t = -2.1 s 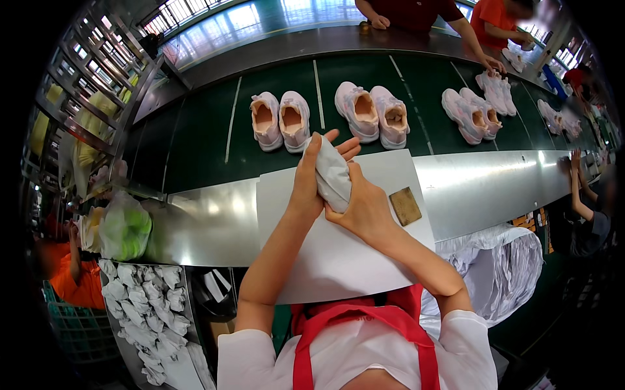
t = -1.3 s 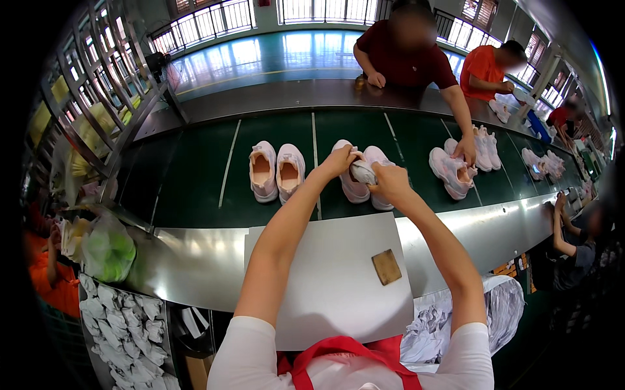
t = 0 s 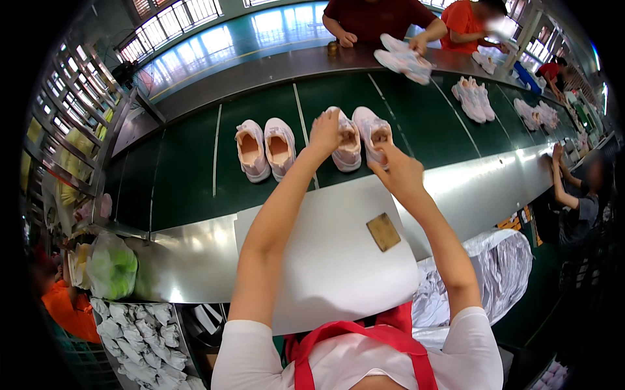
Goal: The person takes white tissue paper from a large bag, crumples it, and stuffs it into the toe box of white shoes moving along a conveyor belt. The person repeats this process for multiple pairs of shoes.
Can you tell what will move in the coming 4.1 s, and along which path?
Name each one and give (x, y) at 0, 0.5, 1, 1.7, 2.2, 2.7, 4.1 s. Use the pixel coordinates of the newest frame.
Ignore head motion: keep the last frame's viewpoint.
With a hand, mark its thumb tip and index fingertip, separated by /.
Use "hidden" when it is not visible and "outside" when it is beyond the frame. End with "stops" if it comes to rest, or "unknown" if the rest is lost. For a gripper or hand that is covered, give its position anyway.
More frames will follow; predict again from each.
white and pink sneaker: (343, 141) (365, 141) stops
brown rectangular block: (383, 232) (380, 218) (379, 211) (372, 224) stops
white paper sheet: (330, 252) (332, 252) (317, 268) (313, 280) (310, 280) (309, 281) (293, 291)
crumpled white tissue paper: hidden hidden hidden (432, 311) (442, 299) (430, 297) (345, 250)
left hand: (340, 132)/(338, 112) (348, 248)/(355, 239) (318, 246)/(318, 248) (323, 247)/(324, 248) (320, 249)/(323, 250) (317, 250)/(321, 250) (303, 255)/(304, 241)
right hand: (370, 168)/(378, 151) (374, 223)/(379, 217) (373, 210)/(383, 203) (422, 315)/(431, 319) (435, 311)/(443, 308) (422, 314)/(427, 308) (383, 252)/(382, 228)

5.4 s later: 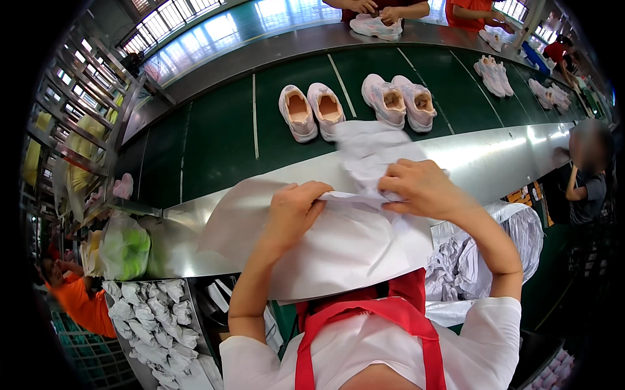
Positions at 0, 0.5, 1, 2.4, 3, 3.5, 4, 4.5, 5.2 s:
white paper sheet: (317, 239) (315, 237) (319, 240) (325, 222) (369, 175) (289, 231) (315, 202) (327, 178) (317, 168)
crumpled white tissue paper: (373, 166) (381, 194) (367, 168) (326, 160) (439, 130) (320, 206) (336, 226) hidden hidden
left hand: (320, 203)/(330, 189) (331, 210)/(339, 198) (318, 233)/(300, 222) (315, 182)/(291, 125) (338, 223)/(337, 212) (281, 178)/(329, 169) (333, 184)/(331, 175) (313, 192)/(320, 160) (291, 125)/(316, 138)
right hand: (390, 210)/(383, 191) (365, 206)/(352, 185) (389, 157)/(381, 136) (326, 237)/(339, 143) (389, 160)/(403, 137) (331, 259)/(323, 266) (333, 235)/(335, 207) (336, 190)/(341, 156) (313, 198)/(314, 158)

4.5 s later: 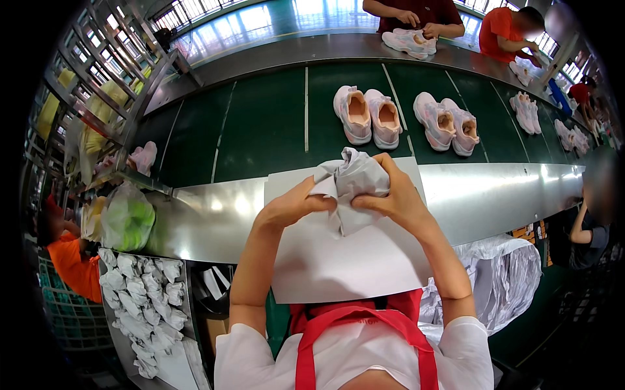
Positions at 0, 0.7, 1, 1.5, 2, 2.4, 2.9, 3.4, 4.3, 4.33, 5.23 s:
white and pink sneaker: (353, 115) (353, 115) (353, 115) (360, 106) (309, 116) (323, 121) stops
white and pink sneaker: (383, 119) (383, 119) (383, 119) (394, 115) (344, 127) (345, 130) (342, 132) (350, 131) (370, 128) stops
white paper sheet: (350, 187) (341, 175) (347, 154) (399, 160) (245, 251) (369, 107) (347, 129) (353, 129) hidden hidden hidden
white paper sheet: (347, 258) (347, 258) (347, 258) (347, 258) (347, 258) (347, 258) (347, 258) (347, 258) (359, 213) (360, 214) (388, 253)
left hand: (335, 199)/(345, 168) (323, 129)/(345, 146) (335, 103)/(341, 127) (392, 141)/(390, 131) (333, 152)/(332, 141) (347, 116)/(346, 111) (349, 116)/(344, 112) (349, 140)/(350, 118) (381, 221)/(385, 216) (380, 221)/(385, 215) (376, 217)/(372, 217)
right hand: (356, 200)/(366, 167) (332, 204)/(339, 165) (343, 179)/(356, 150) (407, 188)/(416, 164) (324, 266)/(321, 248) (377, 128)/(393, 107) (346, 144)/(358, 132) (357, 139)/(361, 113) (401, 207)/(412, 197) (404, 205)/(414, 196) (445, 232)/(449, 225)

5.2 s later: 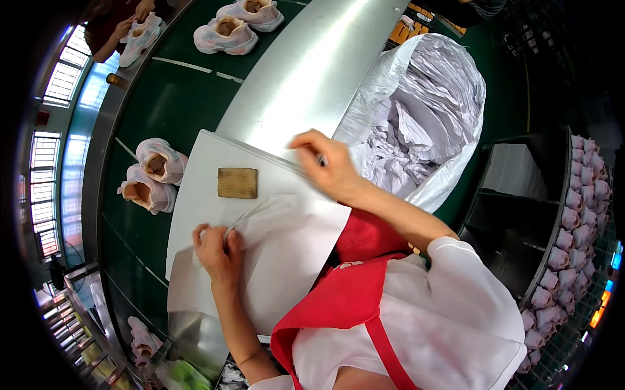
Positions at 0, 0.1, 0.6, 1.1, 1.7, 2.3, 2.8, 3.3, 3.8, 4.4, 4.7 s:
white paper sheet: (259, 263) (255, 273) (253, 274) (254, 278) (274, 299) (272, 293) (273, 285) (237, 310) (211, 311) (211, 253) (201, 222)
crumpled white tissue paper: hidden hidden (415, 118) (408, 95) (275, 256) (264, 252) (263, 244) (156, 284) (143, 312) hidden hidden
crumpled white tissue paper: hidden hidden hidden hidden hidden (399, 154) (410, 116) (252, 255) (147, 277) (141, 200) (133, 218)
left hand: (232, 228)/(229, 231) (235, 228)/(234, 236) (234, 228)/(234, 234) (238, 237)/(235, 247) (276, 304)/(252, 292) (265, 280)/(245, 270) (267, 266)/(255, 256) (243, 285)/(198, 272) (163, 293)/(148, 295) (204, 285)/(133, 280) (220, 271)/(177, 240)
right hand: (299, 153)/(294, 142) (350, 142)/(351, 130) (424, 124)/(425, 122) (416, 109)/(422, 113) (347, 188)/(341, 186) (412, 134)/(410, 133) (410, 92)/(414, 96) (236, 274)/(220, 261) (226, 333)/(141, 294) (182, 272)/(163, 232) (181, 281)/(154, 256)

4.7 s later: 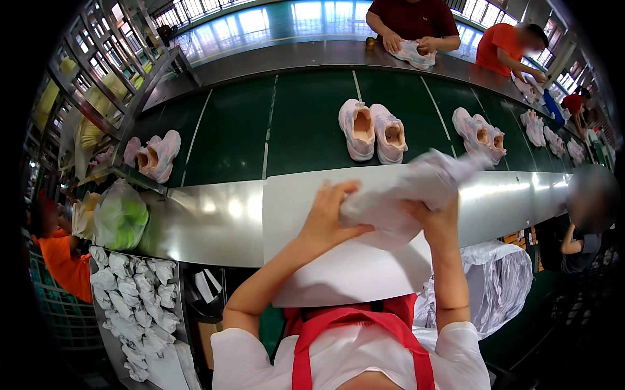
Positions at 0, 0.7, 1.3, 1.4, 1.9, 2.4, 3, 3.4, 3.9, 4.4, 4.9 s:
white and pink sneaker: (357, 130) (357, 130) (357, 130) (357, 130) (357, 130) (369, 132) (366, 136) (369, 137) (372, 133) (383, 133) (383, 133)
white paper sheet: (405, 200) (349, 239) (341, 182) (338, 181) (337, 169) (385, 130) (366, 133) hidden hidden hidden hidden
crumpled white tissue paper: (459, 168) (365, 312) hidden hidden hidden hidden hidden hidden hidden hidden hidden
white paper sheet: hidden hidden (349, 235) (349, 235) (349, 235) (349, 235) (349, 235) (349, 235) (349, 235) (340, 235) (333, 252)
left hand: (364, 229)/(352, 180) (368, 190)/(378, 193) (349, 177)/(335, 161) (341, 171)/(336, 160) (309, 116)/(327, 135) (374, 112)/(372, 106) (370, 120)/(367, 117) (379, 130)/(377, 121) (381, 124)/(377, 114) (379, 228)/(379, 225) (364, 222)/(368, 222)
right hand: (397, 206)/(403, 177) (351, 266)/(346, 259) (339, 218)/(367, 166) (335, 218)/(358, 169) (343, 199)/(358, 166) (391, 142)/(401, 131) (370, 137)/(374, 134) (377, 132)/(377, 119) (397, 171)/(406, 150) (395, 208)/(402, 197) (400, 217)/(404, 211)

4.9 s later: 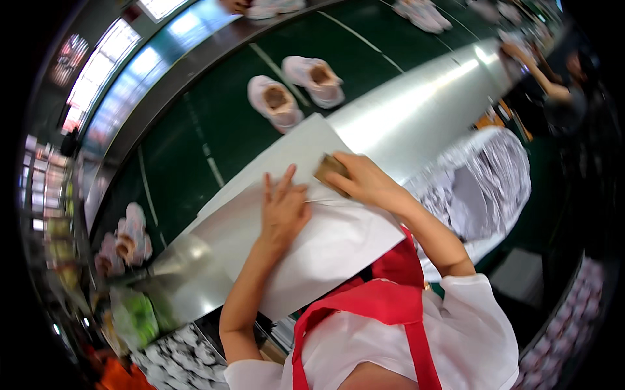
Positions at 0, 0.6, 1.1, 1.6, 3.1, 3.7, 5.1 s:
white paper sheet: (303, 239) (287, 254) (273, 247) (279, 253) (285, 256) (292, 254) (307, 239)
left hand: (301, 204)/(302, 203) (293, 199)/(295, 203) (282, 197)/(282, 200) (284, 200)/(284, 203) (287, 205)/(289, 206) (298, 205)/(298, 210) (315, 204)/(312, 206)
right hand: (330, 180)/(334, 170) (410, 209)/(410, 213) (386, 207)/(388, 203) (410, 219)/(411, 204) (434, 215)/(437, 216) (350, 204)/(344, 203) (336, 187)/(334, 188)

